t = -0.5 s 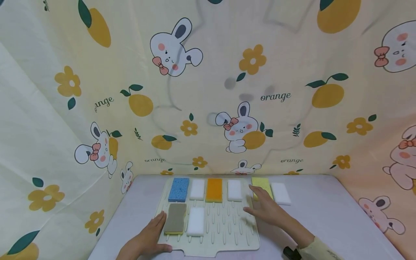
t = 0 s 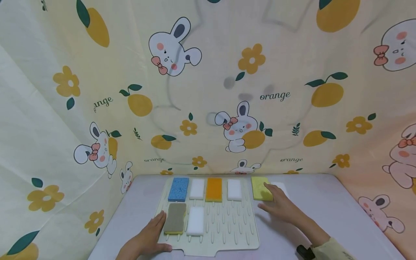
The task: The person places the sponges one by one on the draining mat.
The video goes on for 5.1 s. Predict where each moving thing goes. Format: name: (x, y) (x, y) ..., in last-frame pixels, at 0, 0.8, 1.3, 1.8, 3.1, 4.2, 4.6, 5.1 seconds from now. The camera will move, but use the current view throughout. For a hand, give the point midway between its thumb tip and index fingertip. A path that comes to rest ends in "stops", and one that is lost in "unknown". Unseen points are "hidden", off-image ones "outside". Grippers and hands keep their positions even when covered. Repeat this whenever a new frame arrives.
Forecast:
white sponge: (281, 188) (281, 188) (281, 188) (281, 188) (281, 194) (270, 197) (264, 199) (254, 204)
right hand: (265, 193) (281, 188) (283, 189) (282, 191) (284, 194) (272, 196) (266, 199) (257, 201)

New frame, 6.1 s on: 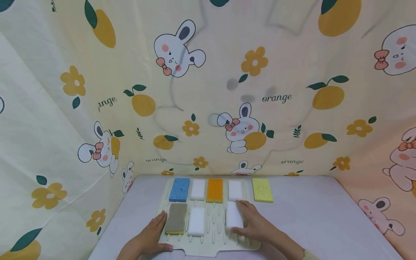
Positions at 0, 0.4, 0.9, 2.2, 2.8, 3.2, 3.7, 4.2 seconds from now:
white sponge: (235, 215) (224, 220) (218, 223) stops
right hand: (237, 214) (227, 220) (220, 222) (219, 219) (234, 208) (247, 202) (257, 193) (262, 188)

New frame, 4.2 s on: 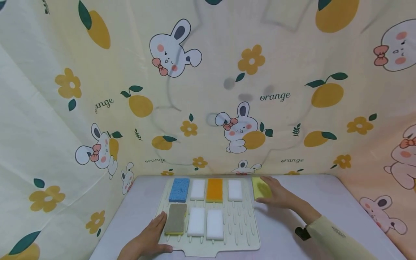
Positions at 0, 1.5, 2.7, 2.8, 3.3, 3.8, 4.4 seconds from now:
yellow sponge: (261, 188) (260, 188) (260, 191) (260, 191) (255, 197) (250, 203) (241, 212)
right hand: (261, 188) (264, 189) (263, 191) (262, 191) (258, 197) (254, 203) (245, 212)

